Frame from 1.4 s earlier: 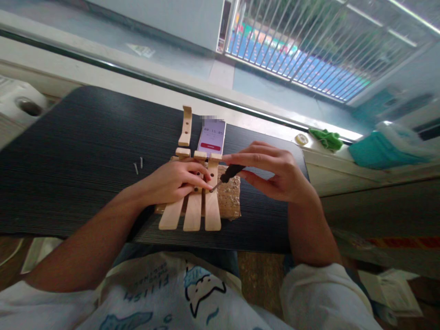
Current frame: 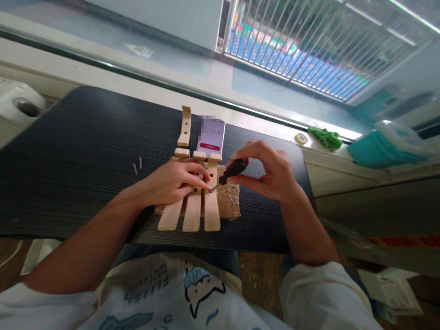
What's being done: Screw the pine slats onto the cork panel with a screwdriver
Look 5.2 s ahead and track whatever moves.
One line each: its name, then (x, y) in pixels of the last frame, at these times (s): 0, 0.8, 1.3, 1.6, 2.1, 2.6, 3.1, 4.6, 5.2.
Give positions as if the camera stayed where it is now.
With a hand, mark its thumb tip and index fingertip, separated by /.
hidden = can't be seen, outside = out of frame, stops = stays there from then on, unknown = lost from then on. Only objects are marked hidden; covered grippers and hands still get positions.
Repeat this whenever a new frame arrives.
right hand: (227, 180)/(231, 162) (239, 171)/(228, 163) (234, 176)/(229, 162) (233, 178)/(232, 163) (230, 181)/(238, 166) (230, 180)/(233, 166) (246, 172)/(225, 161) (234, 181)/(243, 169) (231, 178)/(228, 171)

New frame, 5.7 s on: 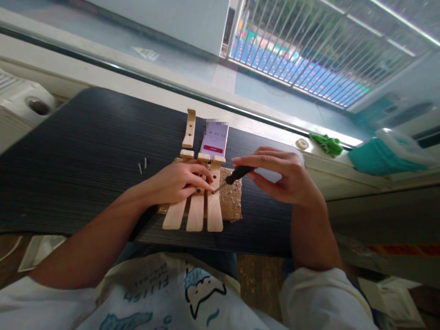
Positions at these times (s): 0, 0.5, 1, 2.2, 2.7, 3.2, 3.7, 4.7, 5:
right hand: (250, 174)/(230, 164) (247, 174)/(238, 165) (239, 180)/(243, 169) (240, 179)/(228, 167) (247, 176)/(228, 163) (242, 178)/(233, 166) (237, 180)/(235, 169) (228, 177)/(238, 168) (228, 178)/(239, 168)

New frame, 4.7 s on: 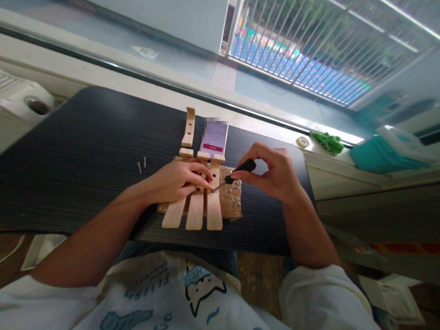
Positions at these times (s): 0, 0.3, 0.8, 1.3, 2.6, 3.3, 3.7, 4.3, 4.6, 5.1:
right hand: (227, 175)/(237, 166) (227, 176)/(238, 166) (239, 173)/(222, 160) (244, 175)/(234, 169) (238, 177)/(239, 165) (234, 177)/(245, 167) (232, 177)/(243, 164) (246, 174)/(241, 165) (245, 171)/(233, 159) (239, 173)/(235, 160)

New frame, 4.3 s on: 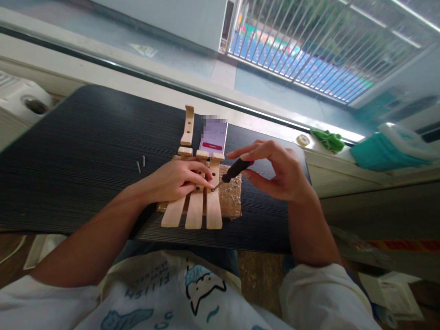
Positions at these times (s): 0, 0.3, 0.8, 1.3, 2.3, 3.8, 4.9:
right hand: (245, 173)/(240, 163) (244, 170)/(232, 158) (238, 172)/(234, 159) (235, 173)/(231, 162) (233, 169)/(235, 163) (250, 170)/(235, 162) (237, 180)/(235, 164)

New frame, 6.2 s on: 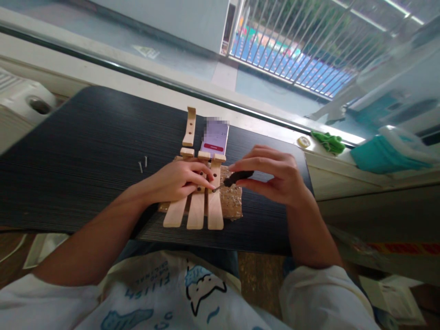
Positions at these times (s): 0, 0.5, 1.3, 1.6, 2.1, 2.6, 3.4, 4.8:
right hand: (236, 185)/(229, 173) (248, 178)/(227, 165) (240, 180)/(231, 166) (237, 182)/(236, 169) (233, 187)/(244, 173) (229, 178)/(250, 174) (232, 178)/(242, 169) (237, 178)/(229, 171)

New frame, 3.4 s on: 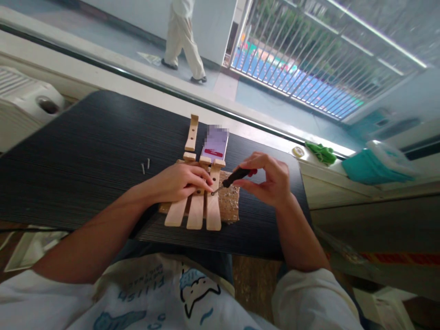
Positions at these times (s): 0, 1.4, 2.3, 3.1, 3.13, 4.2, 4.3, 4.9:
right hand: (231, 182)/(241, 174) (236, 182)/(229, 175) (229, 180)/(236, 169) (226, 181)/(230, 166) (226, 181)/(229, 168) (240, 175)/(226, 163) (239, 176)/(227, 164) (233, 181)/(232, 170)

